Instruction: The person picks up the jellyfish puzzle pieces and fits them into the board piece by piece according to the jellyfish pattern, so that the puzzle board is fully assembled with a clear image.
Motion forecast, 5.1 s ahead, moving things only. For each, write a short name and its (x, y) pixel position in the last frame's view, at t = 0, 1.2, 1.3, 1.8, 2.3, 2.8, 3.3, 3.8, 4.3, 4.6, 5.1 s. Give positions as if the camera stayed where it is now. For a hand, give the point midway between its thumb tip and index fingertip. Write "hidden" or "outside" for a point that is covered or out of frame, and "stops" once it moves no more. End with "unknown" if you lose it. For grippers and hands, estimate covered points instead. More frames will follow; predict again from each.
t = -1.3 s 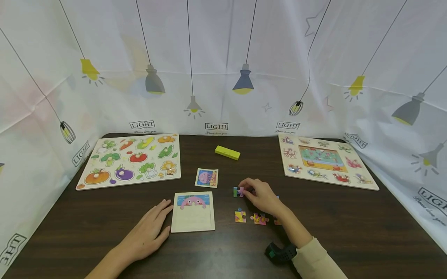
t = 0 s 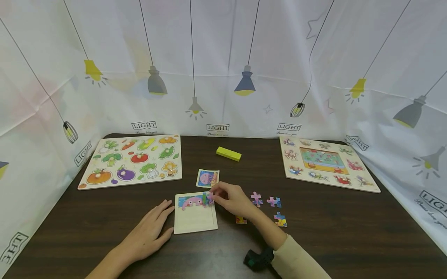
pink and green jigsaw piece: (207, 198) (183, 211) stops
right hand: (219, 194) (196, 202) (195, 203) (196, 205) (196, 206) (196, 206) (194, 208) (194, 209) (194, 210) (194, 209) (198, 206)

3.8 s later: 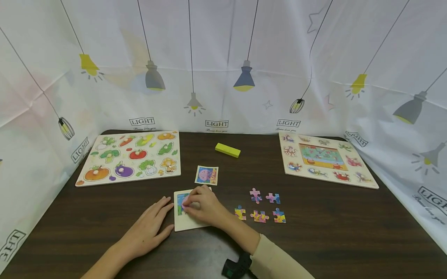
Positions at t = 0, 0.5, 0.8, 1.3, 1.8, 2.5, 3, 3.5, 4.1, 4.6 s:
right hand: (193, 206) (193, 207) (193, 206) (197, 203) (210, 197) (243, 189) (261, 191) (262, 194) stops

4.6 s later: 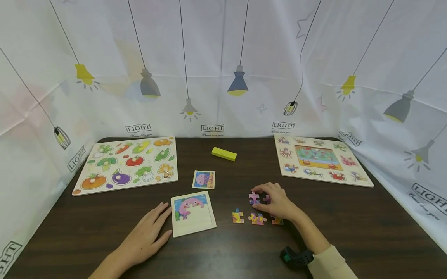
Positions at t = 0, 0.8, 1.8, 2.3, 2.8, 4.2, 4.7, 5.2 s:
pink and purple jigsaw piece: (254, 198) (252, 191) (228, 195) (210, 198) (197, 203) (191, 210) stops
right hand: (258, 196) (258, 187) (235, 189) (218, 194) (207, 198) (199, 204) stops

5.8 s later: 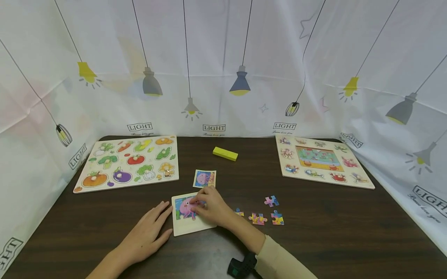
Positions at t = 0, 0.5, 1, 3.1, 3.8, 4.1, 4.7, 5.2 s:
right hand: (199, 204) (198, 206) (197, 207) (269, 197) (275, 200) stops

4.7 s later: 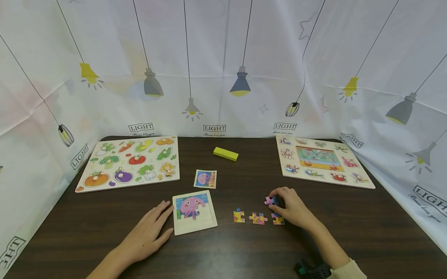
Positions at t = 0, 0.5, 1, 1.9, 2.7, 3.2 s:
pink and blue jigsaw piece: (272, 201) (269, 199) (254, 196) (228, 200) (206, 203) (203, 207)
right hand: (276, 201) (273, 198) (258, 195) (234, 198) (214, 202) (210, 205)

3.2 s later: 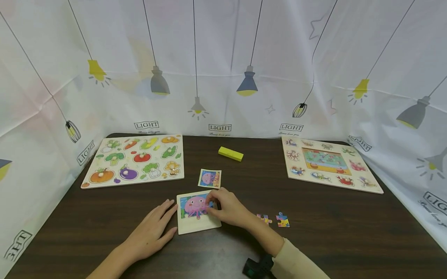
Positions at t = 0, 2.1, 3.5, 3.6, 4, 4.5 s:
right hand: (215, 205) (212, 206) (223, 205) (225, 205) (239, 205) (249, 210)

